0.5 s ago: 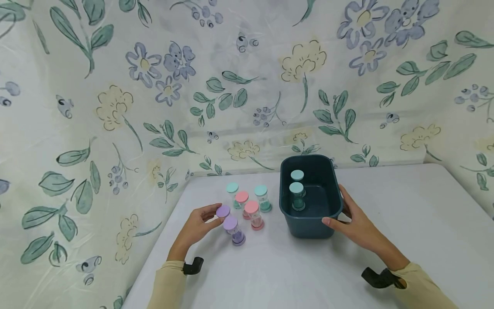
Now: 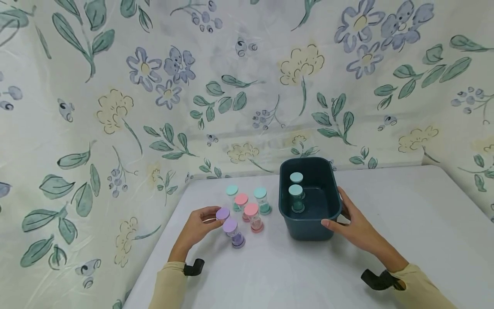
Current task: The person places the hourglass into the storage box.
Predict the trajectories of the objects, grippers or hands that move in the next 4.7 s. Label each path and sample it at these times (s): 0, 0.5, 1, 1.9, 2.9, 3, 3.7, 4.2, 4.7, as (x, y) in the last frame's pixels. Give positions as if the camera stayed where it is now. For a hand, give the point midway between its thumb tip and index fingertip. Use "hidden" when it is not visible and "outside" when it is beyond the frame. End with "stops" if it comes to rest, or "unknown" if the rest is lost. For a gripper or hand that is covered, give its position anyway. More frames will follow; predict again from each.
purple hourglass: (226, 220) (218, 213) (215, 204) (243, 181) (283, 181) (286, 184) (296, 196) stops
left hand: (211, 213) (203, 205) (199, 195) (226, 173) (266, 173) (269, 175) (280, 187) (284, 191) (284, 193)

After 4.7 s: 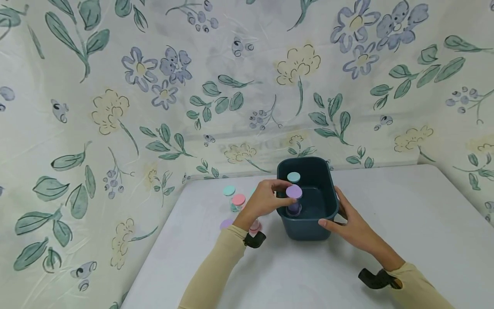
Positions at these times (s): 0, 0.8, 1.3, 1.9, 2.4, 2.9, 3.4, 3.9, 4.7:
purple hourglass: (226, 225) (226, 225) (226, 225) (226, 225) (226, 225) (226, 225) (226, 225) (226, 225) (230, 234)
left hand: (281, 193) (284, 200) (282, 202) (282, 197) (251, 181) (225, 191) (216, 211) (218, 221) (218, 226)

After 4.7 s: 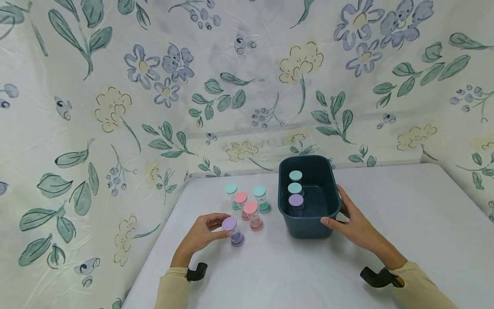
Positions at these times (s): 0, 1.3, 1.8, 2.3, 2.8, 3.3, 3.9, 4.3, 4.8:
purple hourglass: (233, 232) (236, 220) (245, 205) (260, 189) (280, 186) (290, 195) (296, 203) (298, 206) (300, 209)
left hand: (220, 224) (223, 211) (231, 197) (245, 180) (264, 178) (276, 186) (282, 195) (286, 200) (289, 206)

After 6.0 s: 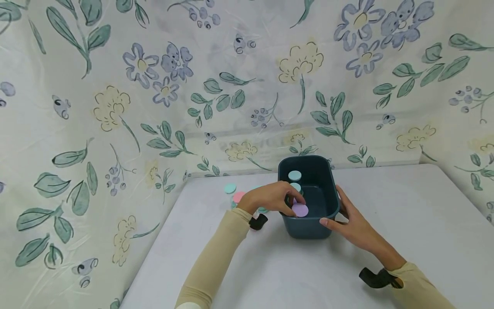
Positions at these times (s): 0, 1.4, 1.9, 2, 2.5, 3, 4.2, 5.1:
mint green hourglass: (232, 196) (232, 196) (232, 196) (232, 196) (232, 196) (232, 196) (234, 195) (229, 184)
left hand: (287, 210) (271, 183) (228, 164) (221, 164) (209, 175) (217, 186) (218, 186) (211, 175)

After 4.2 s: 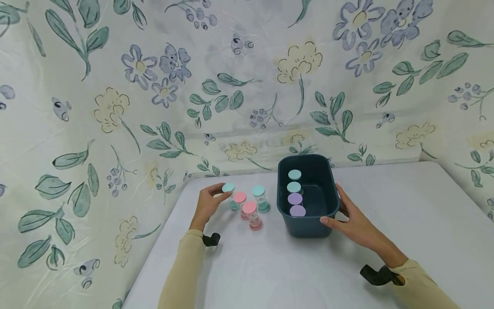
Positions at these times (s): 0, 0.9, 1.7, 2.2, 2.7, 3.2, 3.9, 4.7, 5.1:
mint green hourglass: (231, 197) (225, 185) (233, 172) (248, 165) (265, 157) (282, 155) (301, 164) (313, 172) (314, 178)
left hand: (217, 187) (210, 175) (219, 161) (234, 154) (251, 146) (268, 143) (289, 152) (301, 160) (302, 167)

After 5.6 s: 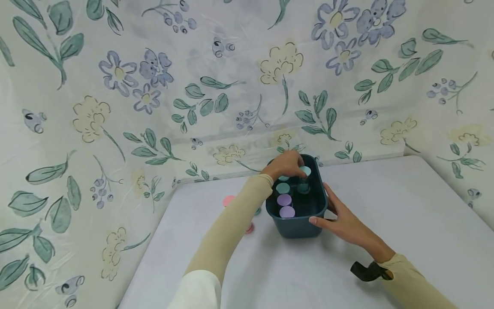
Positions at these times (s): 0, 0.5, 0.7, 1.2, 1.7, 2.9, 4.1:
left hand: (292, 172) (290, 176) (289, 175) (286, 177) (285, 168) (234, 170) (220, 185)

